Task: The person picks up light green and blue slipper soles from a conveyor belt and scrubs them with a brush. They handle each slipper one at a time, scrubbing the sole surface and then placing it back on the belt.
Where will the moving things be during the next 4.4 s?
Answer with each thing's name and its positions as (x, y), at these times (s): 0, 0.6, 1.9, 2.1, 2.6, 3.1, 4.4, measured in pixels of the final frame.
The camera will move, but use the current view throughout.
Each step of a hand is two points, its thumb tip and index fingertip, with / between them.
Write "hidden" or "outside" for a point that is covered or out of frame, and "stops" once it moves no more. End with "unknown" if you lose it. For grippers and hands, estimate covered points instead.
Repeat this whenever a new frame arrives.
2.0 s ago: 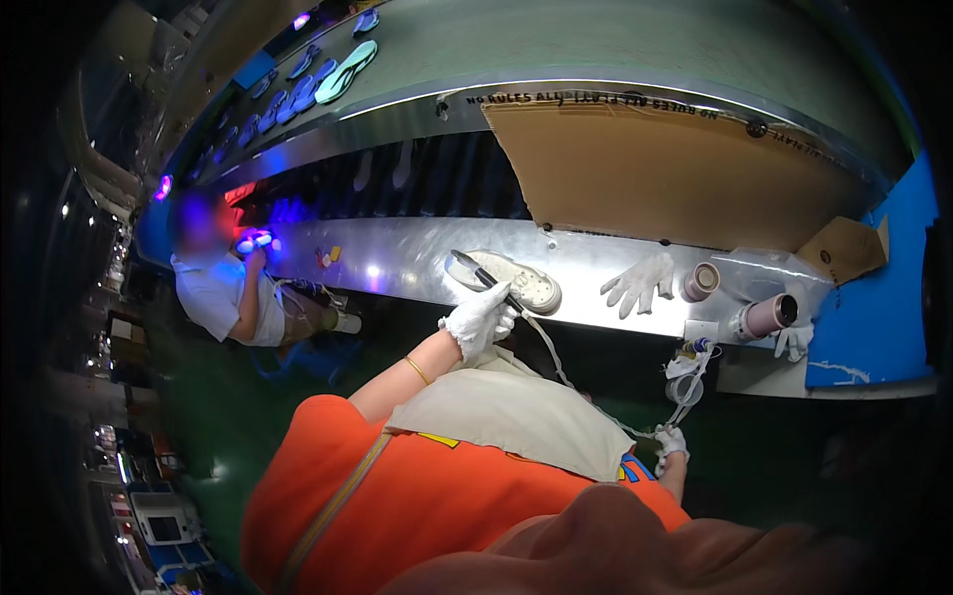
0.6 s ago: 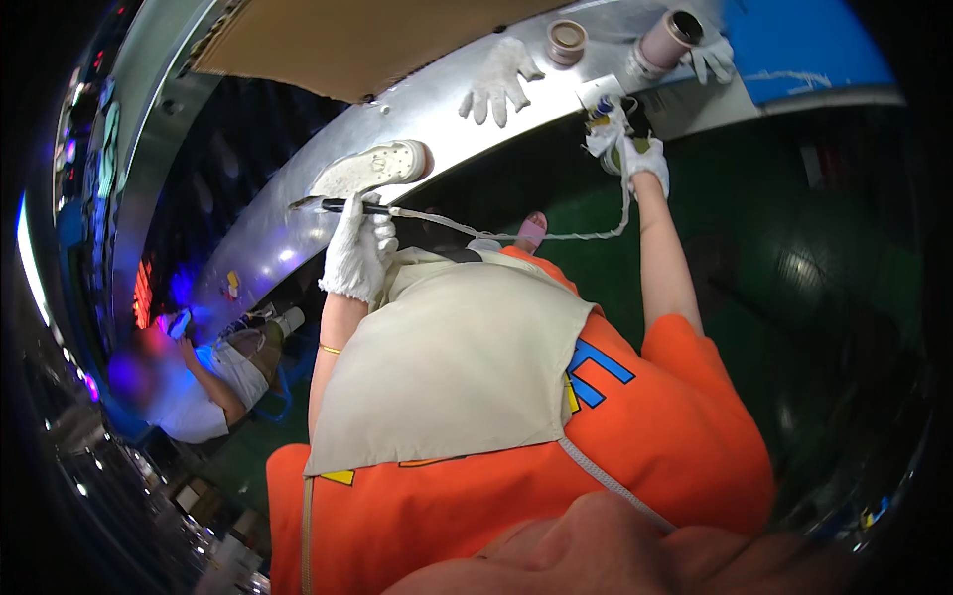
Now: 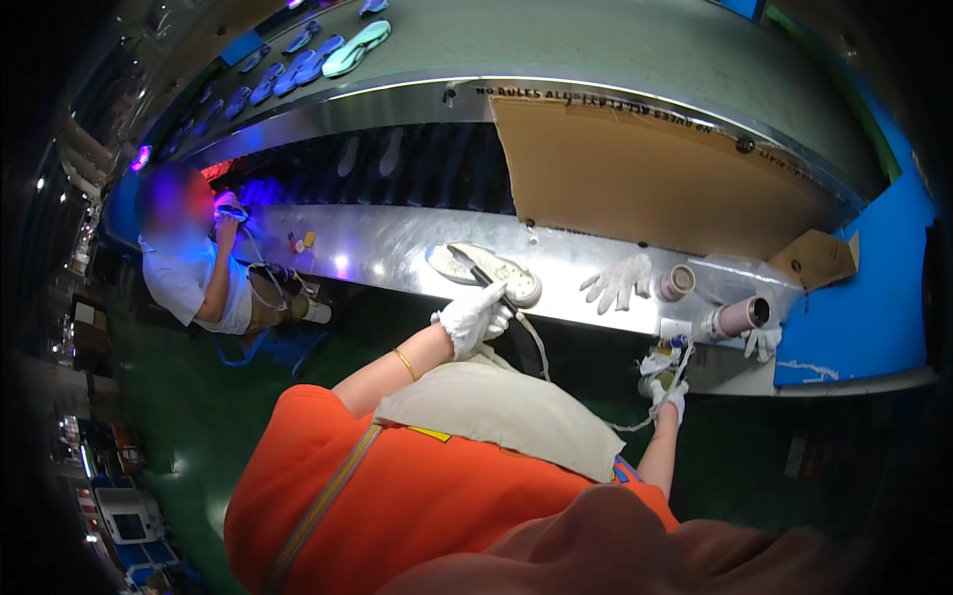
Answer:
black-handled brush with hose: (481, 278) (454, 275) (500, 257) (503, 257) (498, 231) (505, 243) (488, 230)
light green slipper sole: (356, 48) (356, 48) (356, 48) (356, 48) (356, 48) hidden (432, 250)
left hand: (502, 283)/(509, 298) (478, 282)/(485, 295) (377, 170)/(392, 169) (301, 95)/(307, 84) (291, 76)/(286, 71) (396, 53)/(397, 45) (404, 189)/(459, 207)
right hand: (654, 382)/(678, 383) (653, 391)/(684, 384) (513, 272)/(521, 257) (505, 266)/(522, 249) (508, 224)/(510, 224) (500, 225)/(506, 226) (476, 228)/(488, 220)

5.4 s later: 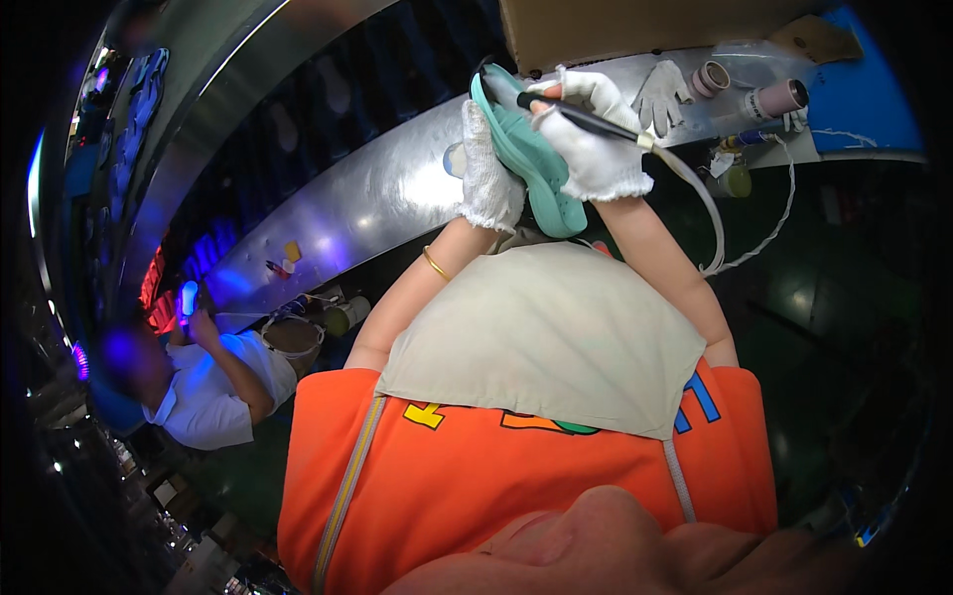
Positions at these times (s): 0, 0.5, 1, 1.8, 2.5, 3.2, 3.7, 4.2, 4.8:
black-handled brush with hose: (573, 115) (567, 147) (602, 165) (538, 149) (527, 153) (536, 155) (551, 127) (576, 109) (556, 128)
light green slipper sole: (524, 152) (505, 169) (519, 180) (440, 101) (432, 125) (460, 134) (469, 133) (388, 102) (494, 137)
left hand: (466, 103)/(522, 92) (441, 118)/(499, 108) (465, 153)/(541, 147) (347, 113)/(467, 51) (313, 112)/(464, 47) (383, 47)/(493, 42) (440, 29)/(507, 59) (455, 101)/(424, 64) (428, 99)/(491, 83)
right hand: (538, 112)/(553, 92) (546, 145)/(553, 124) (581, 165)/(587, 154) (512, 158)/(518, 140) (514, 164)/(512, 145) (520, 175)/(514, 166) (539, 145)/(525, 130) (570, 120)/(568, 100) (529, 126)/(533, 100)

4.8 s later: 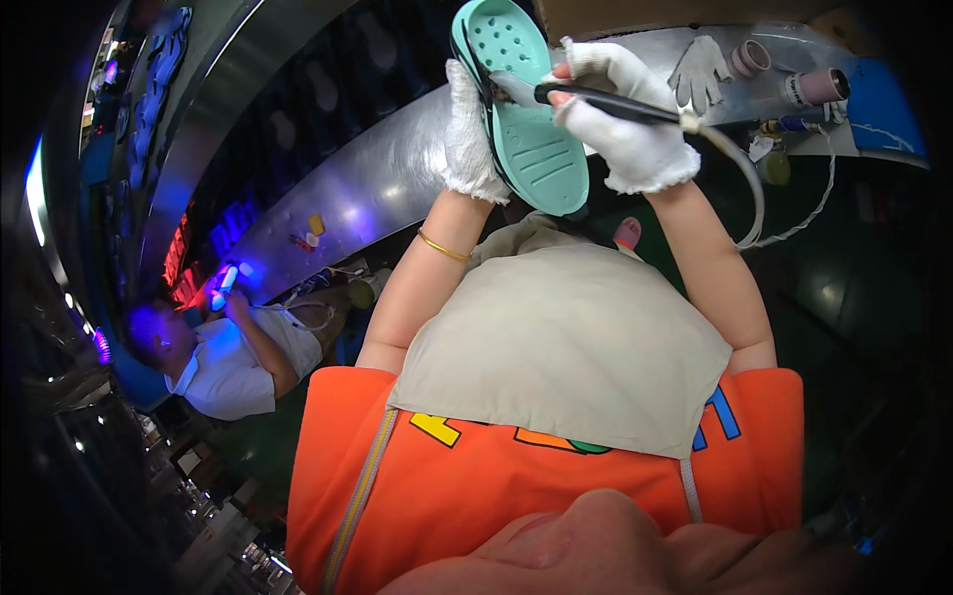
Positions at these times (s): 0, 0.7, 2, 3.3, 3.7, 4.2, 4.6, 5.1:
black-handled brush with hose: (588, 98) (567, 132) (579, 106) (619, 101) (626, 105) (609, 125) (630, 82) (665, 71)
light green slipper sole: (520, 107) (474, 81) (465, 58) (547, 90) (539, 50) (538, 65) (551, 70) (553, 67)
left hand: (447, 67)/(516, 50) (378, 64)/(486, 33) (364, 30)/outside (542, 33)/(569, 68) (484, 31)/(565, 36) (483, 63)/(550, 52) (496, 65)/(555, 51) (503, 52)/(567, 54)
right hand: (558, 95)/(562, 67) (537, 143)/(535, 118) (560, 111)/(554, 98) (613, 125)/(605, 116) (602, 117)/(597, 105) (584, 125)/(582, 110) (616, 66)/(610, 53) (652, 83)/(648, 67)

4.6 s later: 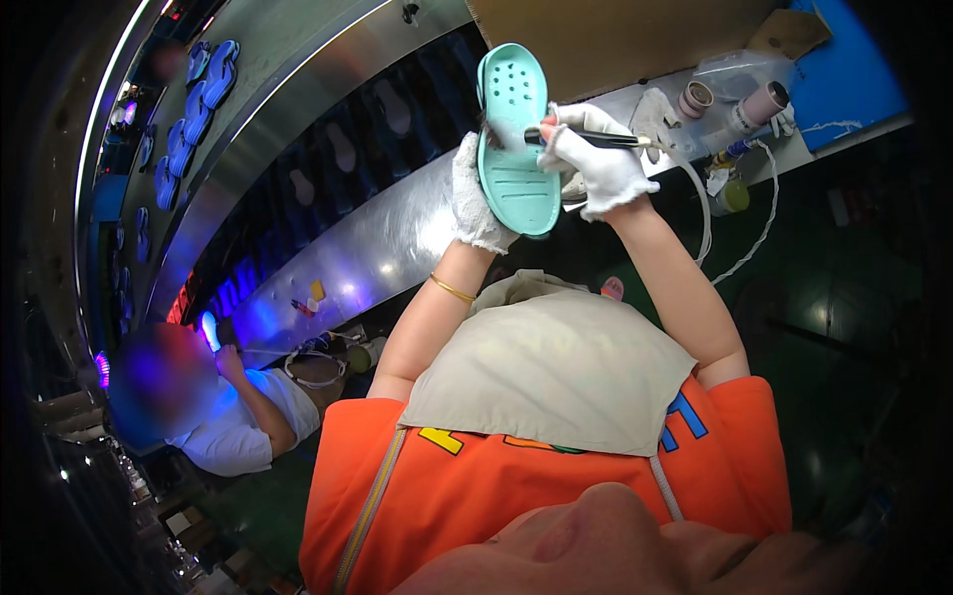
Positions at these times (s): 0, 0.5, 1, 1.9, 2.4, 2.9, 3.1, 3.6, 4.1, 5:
black-handled brush with hose: (573, 138) (598, 124) (625, 112) (585, 116) (552, 132) (547, 133) (552, 130) (547, 141) (588, 142) (568, 142)
light green slipper sole: (518, 140) (523, 137) outside outside stops
blue slipper sole: (222, 71) (222, 71) (222, 71) (222, 71) (222, 71) (222, 71) (222, 71) (220, 55) (241, 90) (494, 186)
blue slipper sole: (198, 112) (198, 112) (198, 112) (194, 107) (174, 145) (173, 148) (165, 152) (185, 134) stops
blue slipper sole: (180, 149) (180, 149) (180, 149) (174, 143) (163, 168) (171, 162) stops
blue slipper sole: (165, 184) (165, 184) (165, 184) (165, 184) (149, 212) (158, 195) stops
left hand: (472, 137)/(517, 123) (476, 126)/(527, 124) (311, 29)/outside (217, 123)/(195, 120) (183, 168)/(168, 170) (184, 166)/(173, 163) (180, 159)/(164, 153) (239, 90)/(229, 68) (232, 51)/(221, 66) (414, 136)/(492, 120)
right hand: (560, 127)/(556, 118) (589, 136)/(584, 123) (620, 127)/(623, 104) (579, 122)/(583, 103) (539, 137)/(543, 119) (532, 137)/(540, 119) (538, 137)/(546, 119) (537, 149)/(541, 130) (581, 152)/(583, 130) (554, 142)/(558, 120)

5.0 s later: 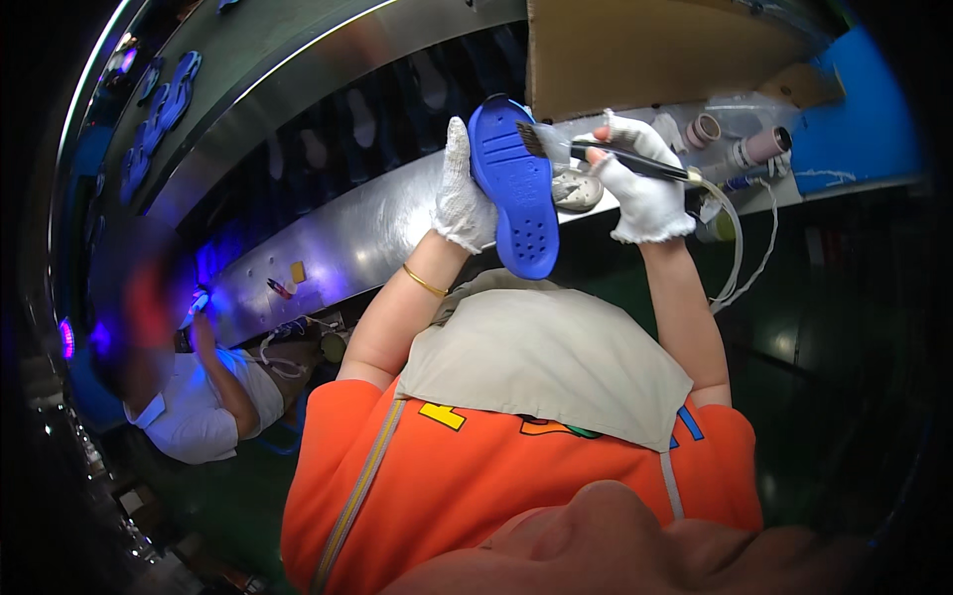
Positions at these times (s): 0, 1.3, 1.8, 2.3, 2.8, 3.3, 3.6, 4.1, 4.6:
black-handled brush with hose: (608, 155) (591, 232) (567, 204) (563, 197) (564, 209) (562, 209) (561, 211) (532, 209) (523, 204)
blue slipper sole: (515, 186) (526, 208) (465, 143) (461, 141) (470, 155) (468, 154) (463, 157) (484, 140) (489, 159)
left hand: (449, 121)/(530, 120) (475, 175)/(546, 181) (389, 147)/(508, 115) (380, 155)/(486, 116) (389, 161)/(486, 121) (389, 160)/(484, 122) (387, 162)/(481, 122) (420, 128)/(494, 118) (483, 105)/(509, 142)
right hand: (595, 153)/(601, 132) (576, 230)/(578, 219) (545, 207)/(549, 198) (544, 197)/(548, 196) (550, 203)/(556, 196) (549, 206)/(552, 199) (548, 209)/(553, 198) (525, 218)/(525, 209) (514, 217)/(511, 210)

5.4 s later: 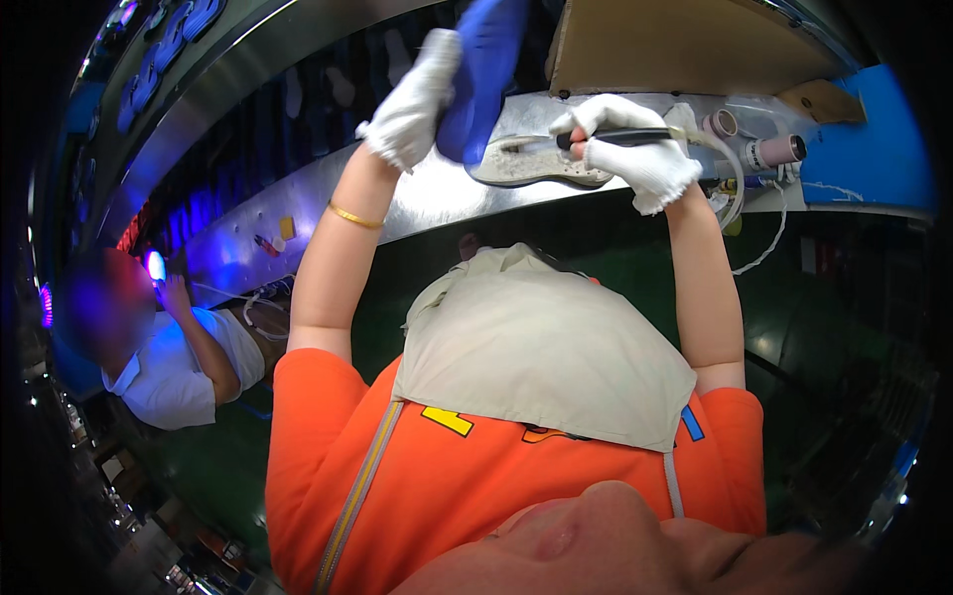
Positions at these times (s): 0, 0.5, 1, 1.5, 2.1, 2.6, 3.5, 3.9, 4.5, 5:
black-handled brush with hose: (593, 140) (600, 118) (535, 154) (536, 141) (582, 152) (559, 143) (573, 139) (607, 139) (580, 135) (599, 109)
blue slipper sole: (482, 74) (514, 141) (487, 122) (461, 97) (510, 61) (481, 68) (532, 114) (536, 114) (531, 105) (529, 102)
left hand: (436, 38)/(490, 51) (475, 111)/(517, 100) (431, 95)/(505, 90) (394, 77)/(479, 67) (436, 66)/(529, 49) (409, 60)/(500, 49) (520, 68)/(542, 101) (512, 66)/(547, 97) (480, 84)/(543, 87) (479, 83)/(541, 81)
right hand: (579, 152)/(577, 137) (575, 117)/(586, 100) (526, 162)/(531, 140) (522, 147)/(522, 134) (565, 158)/(565, 143) (542, 156)/(540, 144) (555, 159)/(548, 149) (589, 154)/(582, 140) (563, 135)/(562, 124) (585, 108)/(583, 100)

